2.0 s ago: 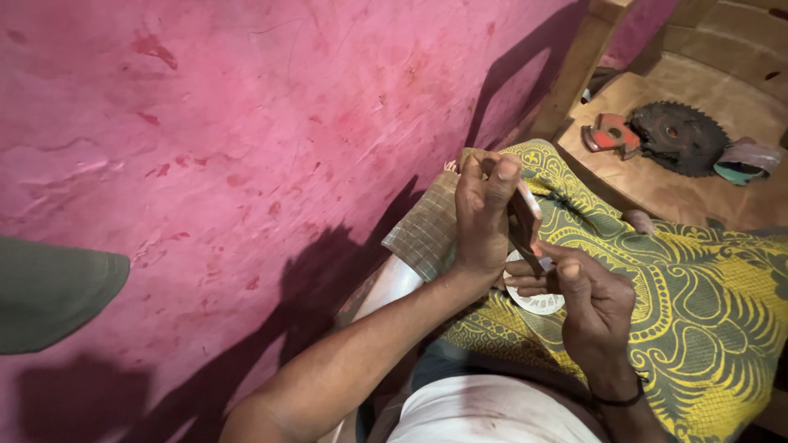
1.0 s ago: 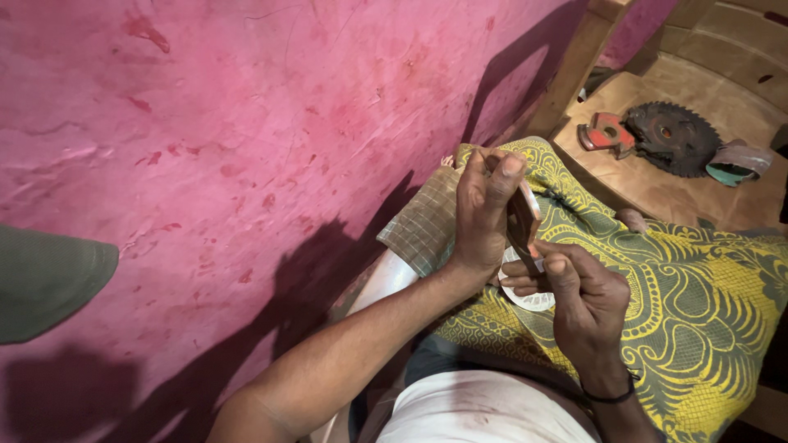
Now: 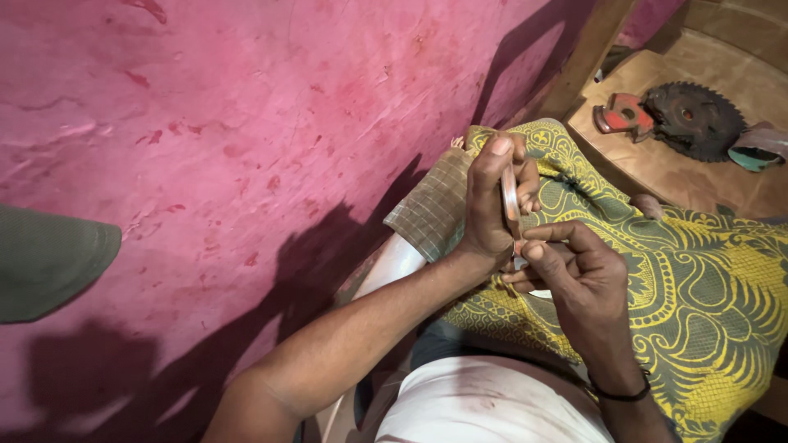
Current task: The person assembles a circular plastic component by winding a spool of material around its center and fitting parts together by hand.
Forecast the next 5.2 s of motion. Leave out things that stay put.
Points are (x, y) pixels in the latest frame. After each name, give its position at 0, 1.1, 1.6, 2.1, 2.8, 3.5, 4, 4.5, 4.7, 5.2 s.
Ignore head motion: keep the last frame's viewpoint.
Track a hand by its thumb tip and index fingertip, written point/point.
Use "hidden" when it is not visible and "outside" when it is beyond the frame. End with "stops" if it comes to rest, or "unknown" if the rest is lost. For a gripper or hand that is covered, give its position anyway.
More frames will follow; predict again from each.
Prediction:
orange metal cutter disc: (511, 209) (559, 221) (589, 216) (553, 225) (547, 244) (550, 235) (568, 153) (555, 117) (537, 120) (525, 113)
left hand: (500, 144)/(522, 156) (555, 159)/(612, 154) (578, 149)/(574, 182) (562, 135)/(552, 180) (555, 136)/(566, 186) (547, 148)/(561, 179) (565, 153)/(560, 148) (569, 154)/(552, 124) (541, 131)/(530, 118) (469, 94)/(509, 98)
right hand: (535, 247)/(525, 239) (585, 236)/(567, 229) (578, 237)/(604, 205) (582, 242)/(582, 224) (589, 168)/(571, 172) (579, 208)/(564, 195) (587, 158)/(579, 142) (562, 82)/(538, 70) (557, 77)/(532, 67) (550, 70)/(524, 67)

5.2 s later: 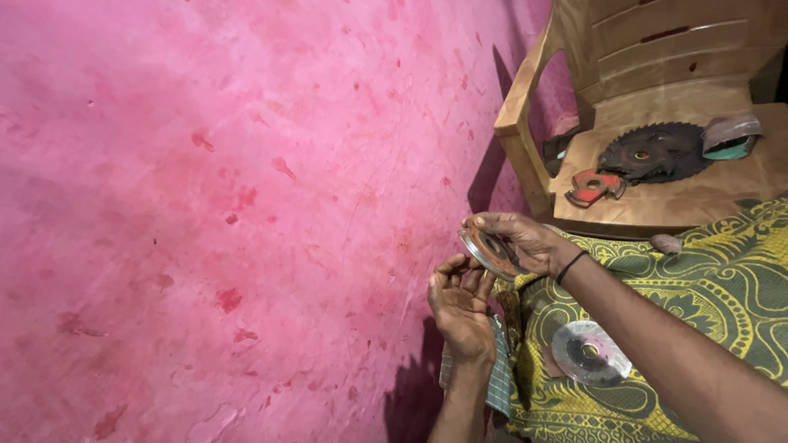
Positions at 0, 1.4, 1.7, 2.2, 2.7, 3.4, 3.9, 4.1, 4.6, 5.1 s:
orange metal cutter disc: (490, 250) (466, 283) (468, 281) (468, 279) (464, 280) (473, 292) (488, 339) stops
small folded sandpaper piece: (604, 319) (604, 319) (604, 319) (604, 319) (604, 319) (604, 319) (604, 319) (604, 319) (613, 314) (619, 310)
left hand: (429, 279)/(460, 260) (431, 280)/(445, 267) (431, 281)/(436, 281) (435, 280)/(443, 274) (433, 281)/(451, 267) (438, 278)/(450, 274) (473, 305)/(473, 314) (473, 307)/(473, 313) (472, 304)/(458, 304) (475, 303)/(461, 304)
right hand: (482, 219)/(468, 226) (485, 261)/(461, 256) (493, 259)/(468, 255) (499, 257)/(475, 255) (492, 262)/(471, 259) (498, 256)/(488, 274) (519, 322)/(522, 339) (524, 317)/(529, 334) (613, 296)/(612, 278) (642, 308)/(636, 297)

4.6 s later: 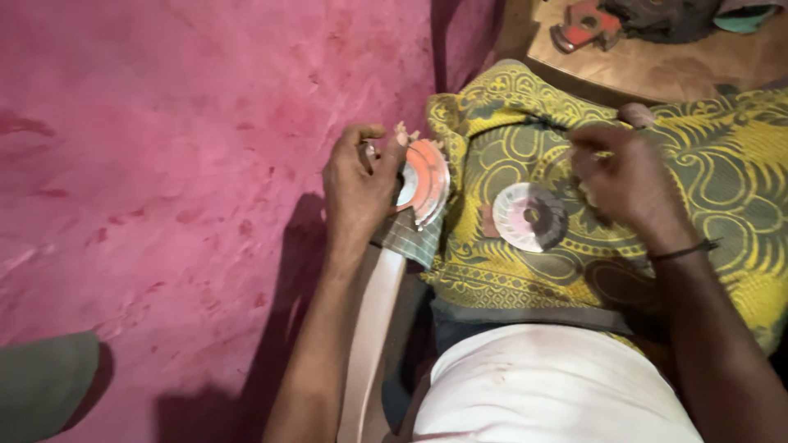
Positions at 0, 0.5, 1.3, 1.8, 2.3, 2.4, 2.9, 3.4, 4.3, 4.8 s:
orange metal cutter disc: (416, 182) (415, 180) (417, 178) (412, 178) (412, 184) (411, 187) (417, 182) (420, 176) (422, 166) (421, 167)
small folded sandpaper piece: (581, 185) (574, 183) (454, 178) (428, 185) (429, 183) (426, 185) (426, 186) (413, 190) (411, 224) (416, 223)
left hand: (401, 135)/(381, 132) (406, 135)/(385, 132) (402, 139)/(376, 150) (392, 142)/(368, 153) (400, 151)/(366, 160) (402, 152)/(365, 162) (404, 144)/(366, 142) (405, 139)/(360, 128) (406, 128)/(363, 119) (405, 131)/(371, 129)
right hand: (564, 163)/(570, 143) (579, 183)/(578, 170) (460, 158)/(453, 150) (444, 165)/(433, 156) (444, 166)/(438, 159) (440, 167)/(437, 162) (437, 167)/(436, 166) (430, 165)/(433, 157) (433, 205)/(435, 194) (442, 209)/(441, 194)

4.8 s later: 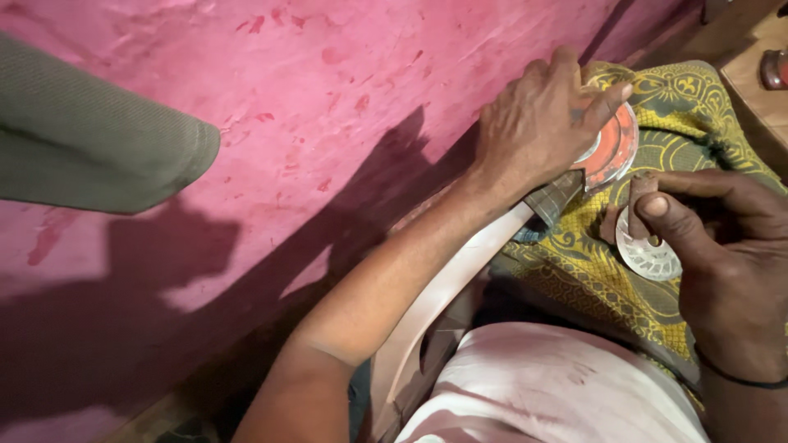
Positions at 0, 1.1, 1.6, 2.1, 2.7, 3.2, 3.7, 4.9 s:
orange metal cutter disc: (603, 144) (604, 147) (603, 142) (621, 134) (618, 142) (611, 140) stops
small folded sandpaper piece: (642, 203) (661, 200) (472, 297) (576, 266) (703, 228) (681, 187) (646, 145) (649, 133)
left hand: (626, 95)/(569, 73) (634, 110)/(571, 101) (634, 102)/(572, 86) (639, 85)/(613, 112) (642, 96)/(601, 73) (638, 96)/(574, 93) (638, 96)/(575, 89) (628, 88)/(580, 74)
right hand: (649, 203)/(655, 185) (666, 192)/(672, 178) (489, 314)/(486, 300) (520, 267)/(510, 266) (706, 218)/(689, 218) (689, 176)/(682, 157) (651, 122)/(654, 119) (650, 115)/(655, 141)

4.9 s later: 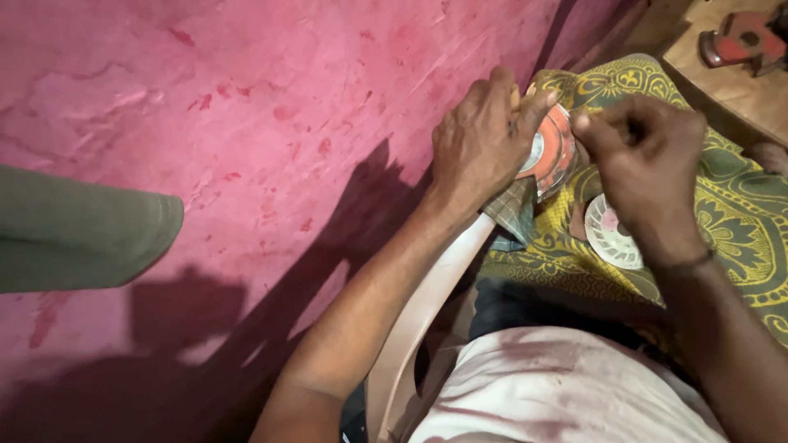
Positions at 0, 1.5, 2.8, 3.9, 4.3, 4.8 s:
orange metal cutter disc: (545, 148) (549, 150) (571, 165) (570, 172) (568, 176) (557, 177)
small folded sandpaper piece: (579, 133) (560, 92) (627, 119) (621, 143) (618, 150) (615, 148)
left hand: (547, 98)/(506, 91) (555, 86)/(524, 92) (625, 114)/(626, 92) (614, 129)/(622, 108) (617, 124)/(620, 114) (601, 127)/(606, 119)
right hand: (574, 117)/(586, 138) (569, 103)/(572, 113) (631, 133)/(632, 105) (635, 131)/(627, 123) (634, 141)/(630, 125) (636, 141)/(628, 123)

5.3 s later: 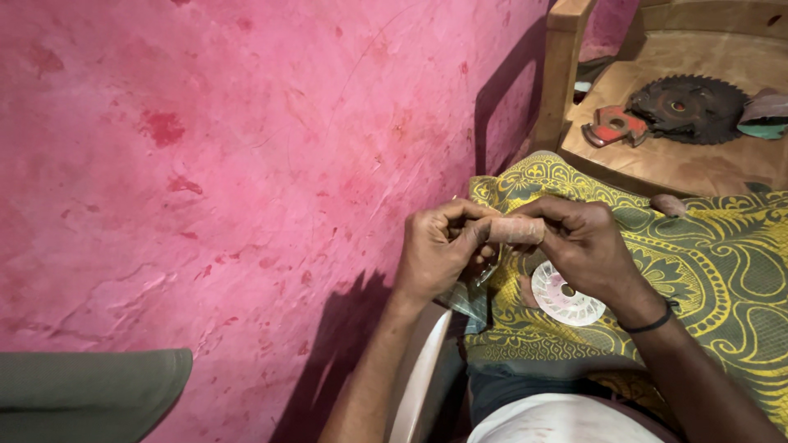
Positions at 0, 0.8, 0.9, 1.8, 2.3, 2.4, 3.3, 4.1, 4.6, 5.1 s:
orange metal cutter disc: (480, 263) (478, 266) (478, 266) (473, 268) (475, 268) (476, 267) (475, 268) (477, 264) (446, 251) (446, 251)
small folded sandpaper piece: (515, 230) (513, 238) (512, 239) (508, 242) (509, 246) (509, 244) (509, 241) (508, 221) (516, 211) (505, 209)
left hand: (490, 220)/(497, 216) (499, 237)/(496, 224) (499, 238)/(496, 225) (492, 232)/(492, 223) (498, 243)/(495, 227) (495, 238)/(494, 224) (496, 244)/(495, 224) (493, 231)/(490, 217) (511, 231)/(507, 206) (504, 228)/(495, 213)
right hand: (519, 226)/(509, 225) (516, 236)/(509, 222) (516, 237)/(509, 224) (516, 242)/(507, 226) (516, 235)/(508, 225) (516, 235)/(509, 224) (517, 236)/(509, 225) (519, 223)/(516, 205) (525, 197)/(515, 184) (514, 206)/(508, 193)

